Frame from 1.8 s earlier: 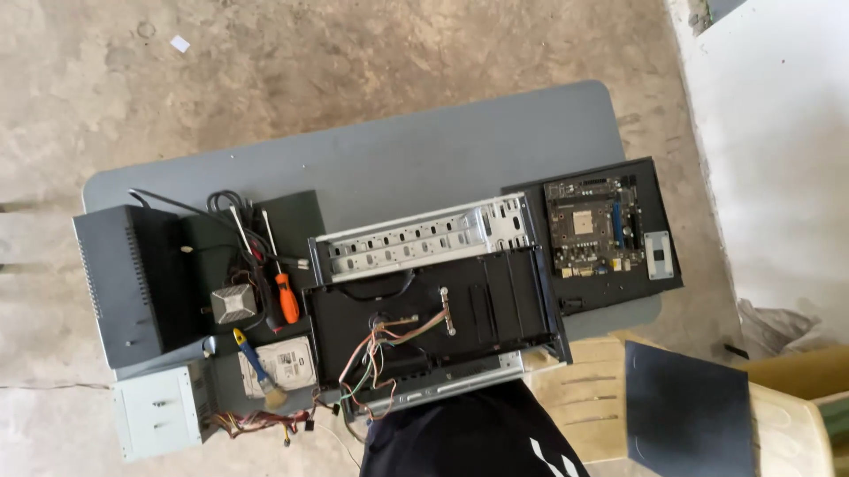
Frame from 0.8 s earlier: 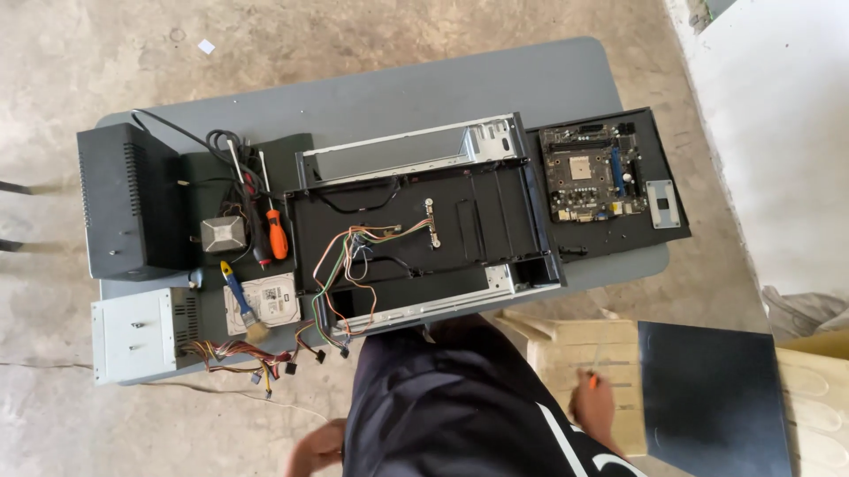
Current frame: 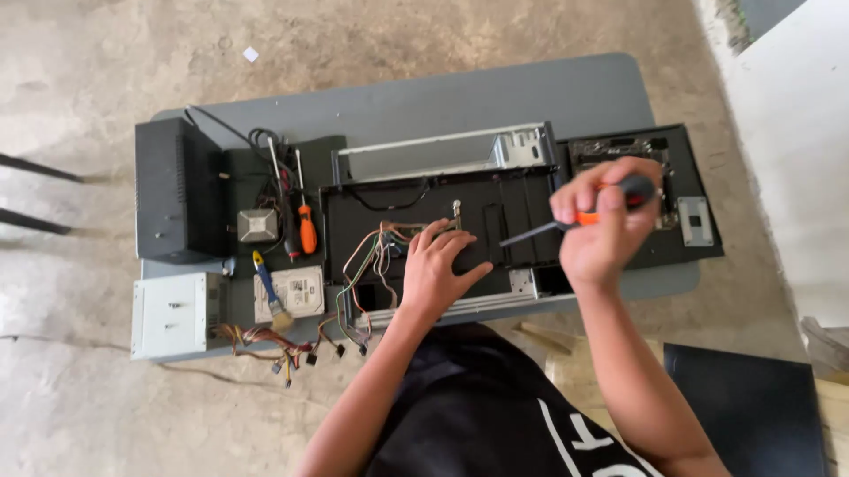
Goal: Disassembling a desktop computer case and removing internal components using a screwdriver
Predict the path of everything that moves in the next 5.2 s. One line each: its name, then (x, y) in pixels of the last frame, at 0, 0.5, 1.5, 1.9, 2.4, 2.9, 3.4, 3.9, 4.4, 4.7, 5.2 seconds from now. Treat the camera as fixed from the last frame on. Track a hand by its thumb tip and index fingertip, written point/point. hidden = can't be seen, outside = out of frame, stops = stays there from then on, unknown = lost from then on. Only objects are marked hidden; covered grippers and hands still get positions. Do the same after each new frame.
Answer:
orange and black screwdriver: (590, 215) (504, 214) (486, 217) (486, 227) (495, 234) (471, 219) (481, 210) (497, 203) (495, 200) (492, 200) (486, 189)
left hand: (486, 269)/(473, 238) (468, 251)/(467, 237) (461, 253)/(464, 242) (461, 252)/(462, 243) (463, 254)/(461, 244) (473, 245)/(477, 203) (492, 232)/(492, 201) (497, 231)/(501, 194) (493, 228)/(497, 202) (505, 229)/(500, 199) (488, 237)/(475, 213)
right hand: (616, 186)/(612, 175) (516, 191)/(492, 200) (487, 214)/(471, 226) (482, 216)/(467, 231) (485, 222)/(479, 236) (478, 201)/(429, 193) (488, 200)/(463, 180) (509, 194)/(485, 165) (489, 205)/(483, 158) (468, 207)/(505, 130) (481, 199)/(500, 150)

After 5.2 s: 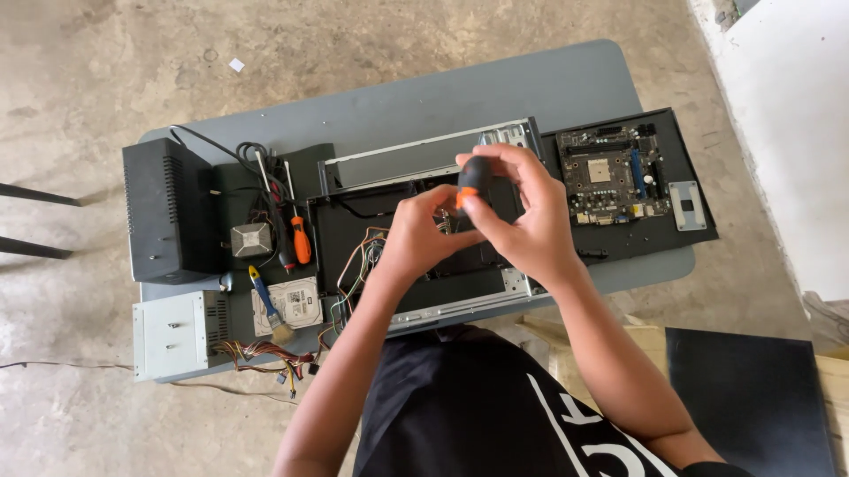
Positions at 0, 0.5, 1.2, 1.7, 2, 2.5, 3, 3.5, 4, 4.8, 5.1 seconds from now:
orange and black screwdriver: (468, 189) (485, 212) (484, 205) (529, 199) (643, 233) (612, 222) (489, 175) (450, 159) (440, 144) (445, 161) (451, 152)
left hand: (476, 236)/(461, 213) (454, 252)/(450, 242) (455, 252)/(455, 240) (455, 256)/(453, 248) (463, 239)/(456, 238) (475, 221)/(473, 214) (440, 217)/(441, 196) (441, 211)/(438, 180) (457, 176)/(442, 165) (473, 179)/(463, 154) (473, 179)/(448, 156)
right hand: (461, 201)/(476, 151) (508, 192)/(495, 168) (461, 194)/(477, 187) (563, 158)/(529, 185) (721, 187)/(665, 207) (678, 159)/(633, 190) (496, 135)/(483, 170) (432, 131)/(445, 132) (413, 148)/(464, 153) (458, 164)/(461, 156) (451, 186)/(462, 149)

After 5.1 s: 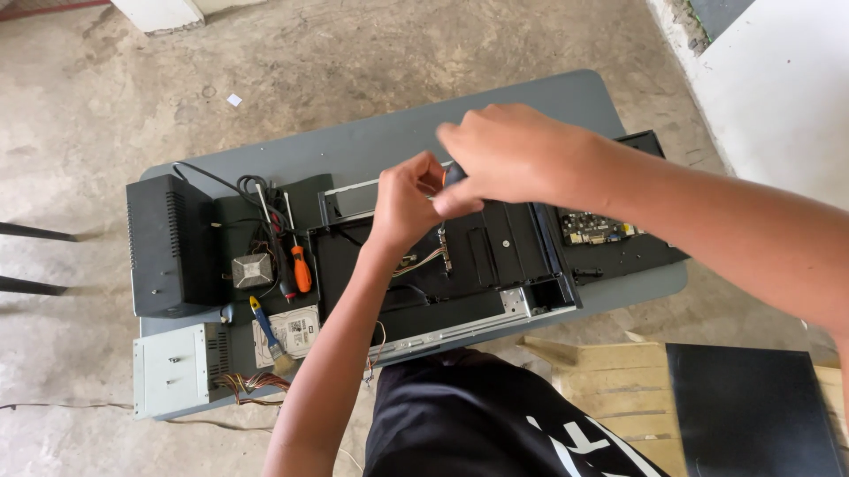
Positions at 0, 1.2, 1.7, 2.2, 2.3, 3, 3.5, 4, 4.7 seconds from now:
orange and black screwdriver: (452, 179) (441, 180) (466, 192) (459, 185) (456, 182) (546, 170) (627, 209) (611, 238) (609, 263)
left hand: (474, 204)/(450, 183) (467, 190)/(440, 177) (478, 204)/(461, 189) (467, 209)/(453, 199) (466, 210)/(450, 198) (459, 222)/(472, 206) (488, 243)/(496, 226) (424, 265)/(417, 250) (400, 254)/(411, 244)
right hand: (454, 211)/(464, 177) (449, 187)/(465, 173) (466, 182)/(456, 168) (451, 183)/(454, 172) (469, 184)/(450, 174) (572, 181)/(543, 167) (645, 238)/(619, 232) (595, 254)/(593, 254) (590, 280)/(590, 281)

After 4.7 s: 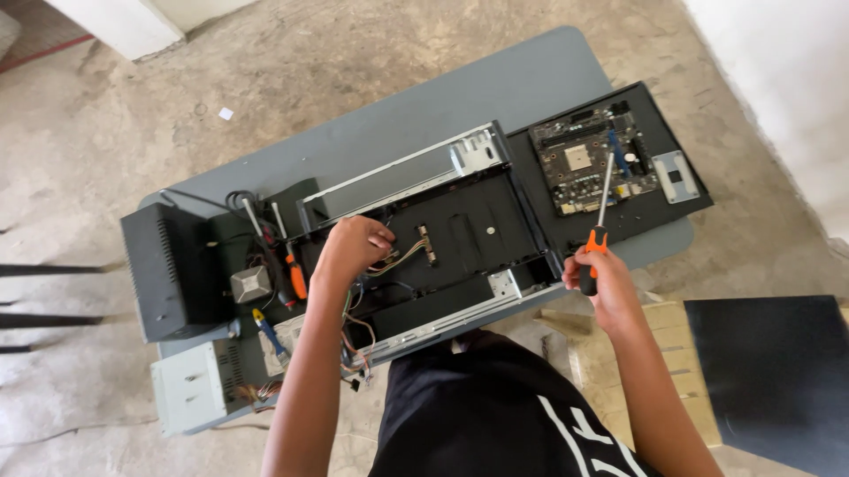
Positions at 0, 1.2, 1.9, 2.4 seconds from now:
orange and black screwdriver: (598, 235) (556, 232) (546, 218) (550, 217)
small circuit board with colored wires: (427, 244) (439, 245) (395, 246) (256, 279)
left hand: (385, 253)/(395, 241) (416, 270)/(409, 259) (367, 270)/(363, 262) (264, 296)/(286, 297)
right hand: (579, 255)/(581, 256) (557, 243)/(558, 237) (542, 229)/(553, 214) (553, 225)/(560, 217)

